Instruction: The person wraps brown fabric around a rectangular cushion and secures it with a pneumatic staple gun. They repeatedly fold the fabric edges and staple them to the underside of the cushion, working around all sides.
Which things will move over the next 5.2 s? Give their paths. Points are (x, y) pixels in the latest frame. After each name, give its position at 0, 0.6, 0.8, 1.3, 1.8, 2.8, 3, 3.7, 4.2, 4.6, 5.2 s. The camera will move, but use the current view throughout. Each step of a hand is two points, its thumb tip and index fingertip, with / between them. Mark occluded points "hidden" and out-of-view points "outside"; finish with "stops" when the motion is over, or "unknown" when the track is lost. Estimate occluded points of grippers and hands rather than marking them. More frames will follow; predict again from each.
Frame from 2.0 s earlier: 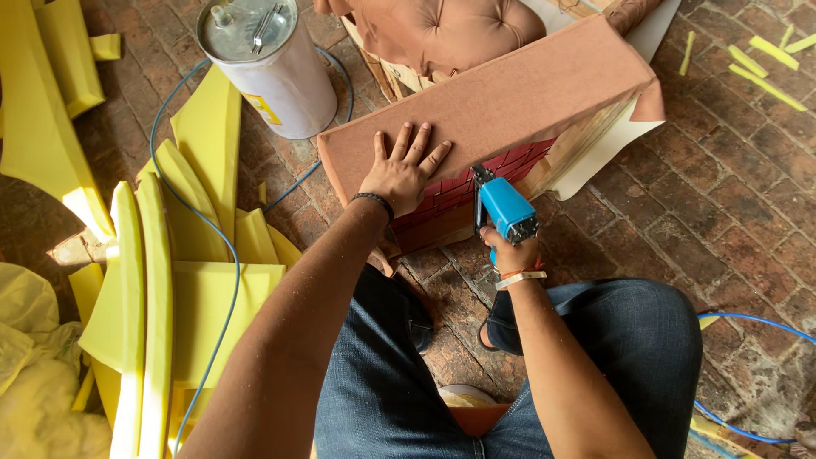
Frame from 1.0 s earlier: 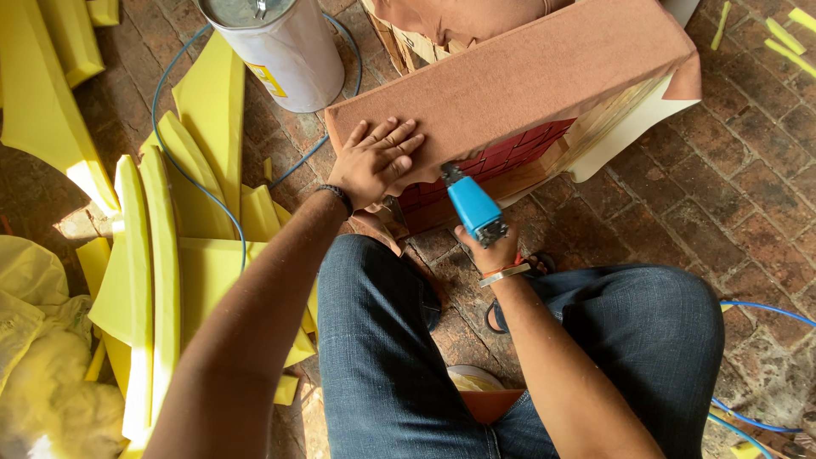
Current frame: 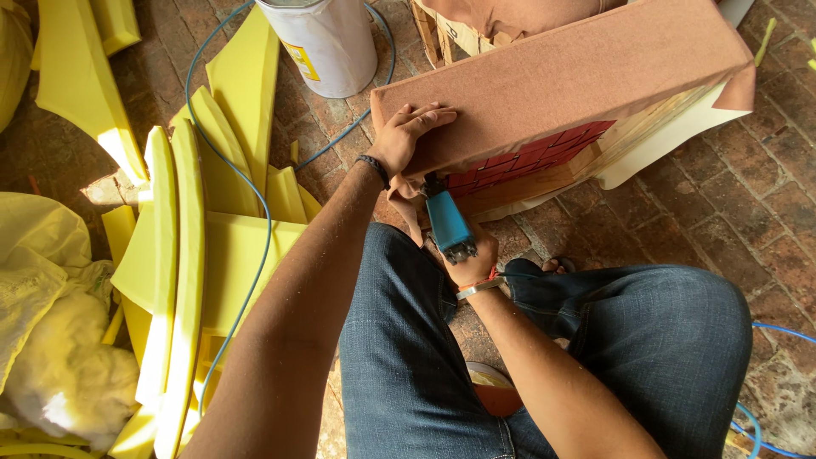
brown fabric-covered rectangular cushion: (561, 99) (544, 113) (543, 105) (546, 95) (552, 97) (548, 111) (529, 106) (444, 111) (420, 116) (456, 86) (554, 83)
blue pneumatic staple gun: (446, 222) (614, 42) outside outside outside stops
left hand: (431, 114)/(453, 115) (493, 138)/(485, 91) (515, 131)/(500, 79) (515, 136)/(499, 83) (494, 128)/(486, 86) (424, 187)/(421, 125) (408, 190)/(389, 132) (499, 41)/(517, 11) (333, 69)/(358, 40) (262, 91)/(261, 67) (404, 212)/(357, 158)
right hand: (443, 229)/(450, 222) (620, 98)/(640, 32) (607, 22)/outside outside (510, 125)/(523, 85) (605, 78)/(599, 80) (579, 84)/(574, 84) (496, 126)/(479, 135) (543, 88)/(515, 89) (594, 3)/outside (435, 96)/(462, 50)

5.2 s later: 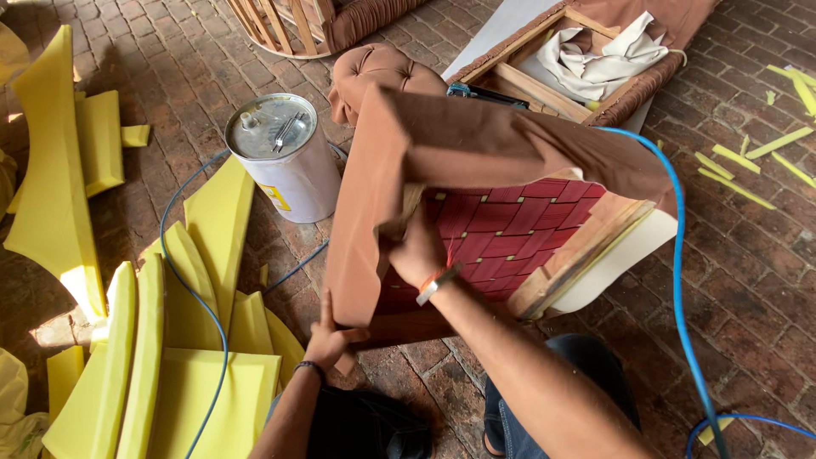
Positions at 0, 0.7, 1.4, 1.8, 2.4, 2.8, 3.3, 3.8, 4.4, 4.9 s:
brown fabric-covered rectangular cushion: (491, 210) (473, 253) (435, 281) (432, 284) (430, 266) (423, 277) (429, 283) (429, 283) (429, 283) (440, 275)
blue pneumatic staple gun: (478, 93) hidden hidden hidden (492, 114) (535, 107) (549, 112) (567, 119) (432, 124) (441, 118)
left hand: (369, 334)/(322, 284) (314, 231)/(320, 212) (491, 267)/(466, 220) (561, 234)/(525, 218) (566, 224)/(525, 223) (560, 231)/(532, 223) (594, 213)/(549, 170) (569, 153)/(546, 137) (460, 143)/(455, 118) (337, 229)/(322, 212)
right hand: (387, 233)/(407, 195) (348, 320)/(353, 288) (546, 209)/(551, 220) (531, 214)/(538, 222) (534, 100)/(527, 106) (612, 18)/(602, 31) unknown

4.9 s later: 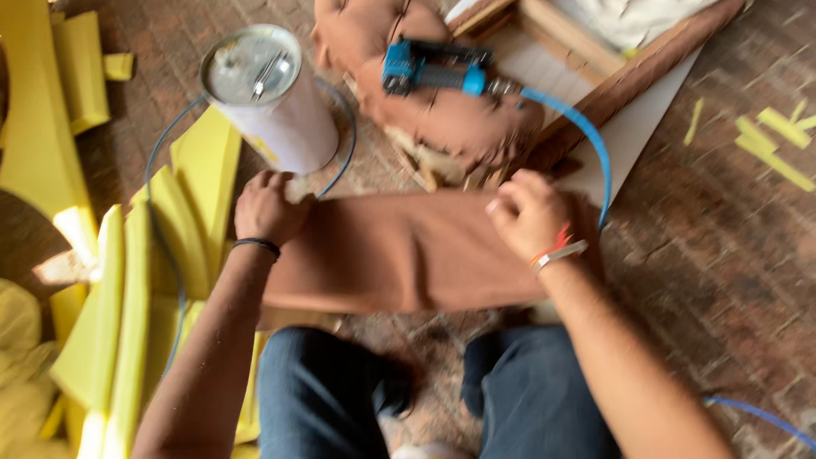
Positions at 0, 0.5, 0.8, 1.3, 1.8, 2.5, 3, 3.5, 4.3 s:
brown fabric-covered rectangular cushion: (421, 255) (414, 257) (406, 229) (419, 240) (421, 236) (417, 236) (417, 235) (419, 234) (400, 243)
blue pneumatic staple gun: (433, 70) (433, 70) (433, 70) (433, 70) (433, 70) (433, 70) (433, 70) (433, 70) (419, 92)
left hand: (316, 196)/(301, 175) (257, 217)/(254, 208) (256, 219)/(251, 208) (395, 295)/(363, 241) (413, 241)/(409, 237) (427, 274)/(416, 254) (439, 283)/(439, 226) (437, 268)/(440, 216) (421, 258)/(435, 218)
right hand: (492, 204)/(503, 188) (560, 214)/(576, 224) (535, 175)/(573, 156) (437, 292)/(446, 223) (425, 263)/(421, 235) (446, 270)/(443, 269) (444, 278)/(443, 280) (440, 273)/(443, 276) (429, 112)/(436, 68)

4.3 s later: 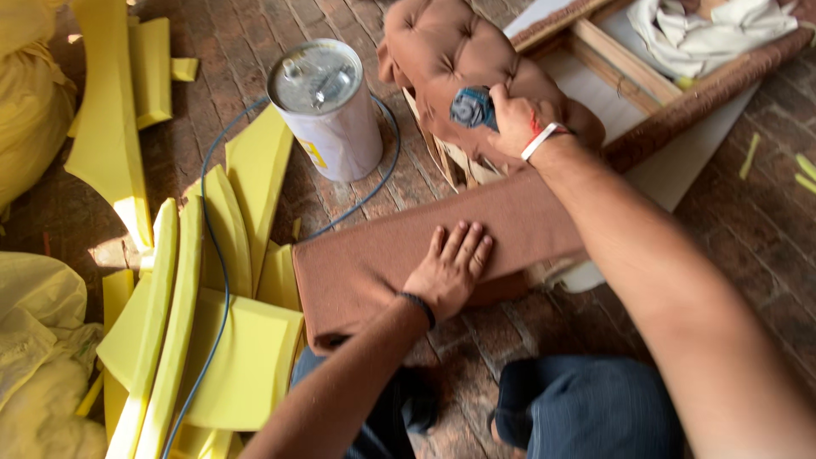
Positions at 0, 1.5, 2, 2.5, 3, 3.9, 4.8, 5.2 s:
brown fabric-covered rectangular cushion: (453, 255) (471, 239) (453, 256) (448, 255) (451, 253) (454, 254) (455, 244) (456, 255)
blue pneumatic staple gun: (482, 110) (479, 341) (685, 184) (527, 110) (487, 103) stops
left hand: (470, 272)/(487, 234) (458, 266)/(477, 231) (461, 267)/(477, 234) (466, 277)/(484, 239) (461, 277)/(479, 240) (547, 263)/(545, 255) (493, 181)/(483, 180) (566, 291)/(588, 229)
right hand: (488, 130)/(499, 88) (489, 319)/(472, 323) (657, 188)/(650, 163) (530, 125)/(496, 90) (495, 137)/(498, 99) (580, 250)/(575, 249) (563, 266)/(571, 270) (558, 271)/(568, 277)

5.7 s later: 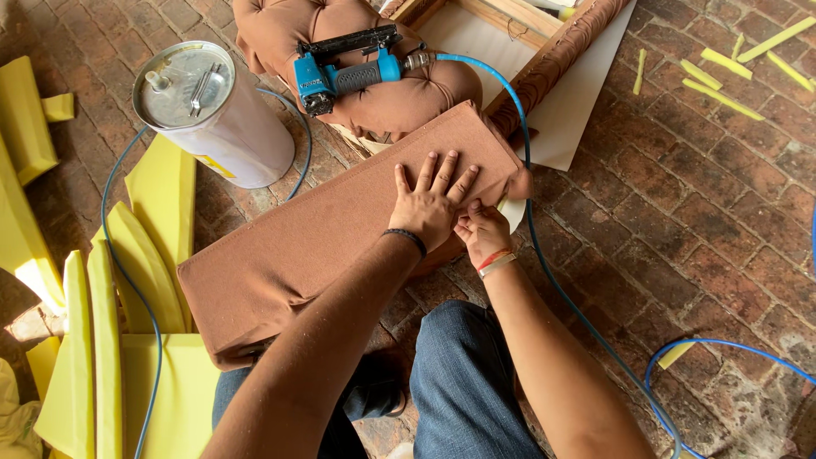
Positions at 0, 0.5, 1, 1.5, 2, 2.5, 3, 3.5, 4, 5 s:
brown fabric-covered rectangular cushion: (354, 232) (358, 235) (342, 243) (348, 232) (350, 230) (348, 232) (360, 232) (370, 220) (369, 216) (367, 234)
blue pneumatic staple gun: (345, 70) (346, 71) (381, 100) (549, 253) (508, 245) (513, 244) (479, 253) (449, 276) (423, 284) (412, 153)
left hand: (460, 208)/(476, 164) (460, 212)/(469, 177) (462, 201)/(474, 156) (443, 196)/(470, 157) (444, 200)/(465, 160) (443, 200)/(466, 160) (449, 202)/(466, 160) (361, 245)/(389, 207) (368, 245)/(388, 204) (300, 298)/(286, 263)
right hand: (472, 194)/(468, 200) (364, 117)/(366, 69) (402, 127)/(404, 93) (552, 240)/(531, 231) (504, 243)/(499, 227) (519, 237)/(501, 230) (497, 244)/(479, 247) (469, 268)/(439, 269) (448, 267)/(428, 285) (421, 176)/(395, 143)

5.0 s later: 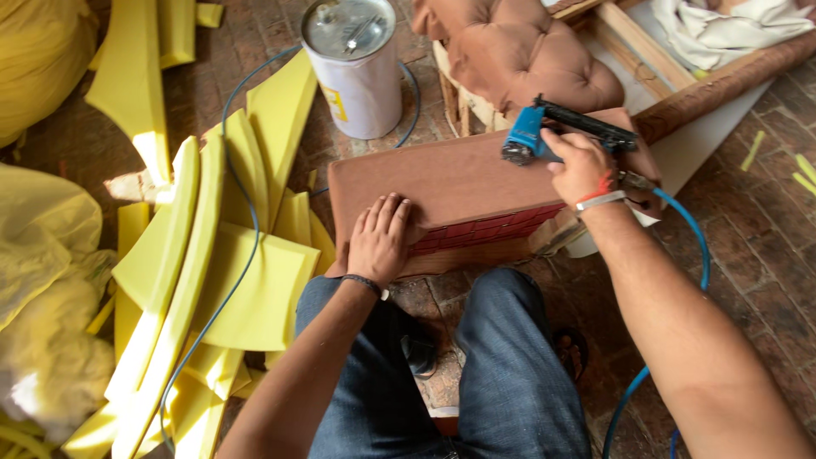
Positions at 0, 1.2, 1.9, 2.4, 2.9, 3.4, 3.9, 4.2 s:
brown fabric-covered rectangular cushion: (485, 198) (490, 195) (494, 190) (494, 191) (487, 189) (491, 188) stops
blue pneumatic staple gun: (561, 138) (561, 148) (561, 148) (561, 148) (556, 136) (501, 175) (478, 255) (481, 255)
left hand: (402, 234)/(405, 198) (415, 212)/(410, 212) (418, 195)/(419, 158) (427, 246)/(446, 195) (417, 219)/(447, 191) (417, 212)/(439, 181) (410, 211)/(438, 176) (408, 211)/(439, 177)
right hand: (549, 164)/(540, 127) (428, 223)/(424, 214) (426, 240)/(427, 242) (423, 238)/(426, 243) (529, 174)/(575, 124) (476, 216)/(478, 213) (459, 274)/(463, 276) (459, 273)/(467, 261)

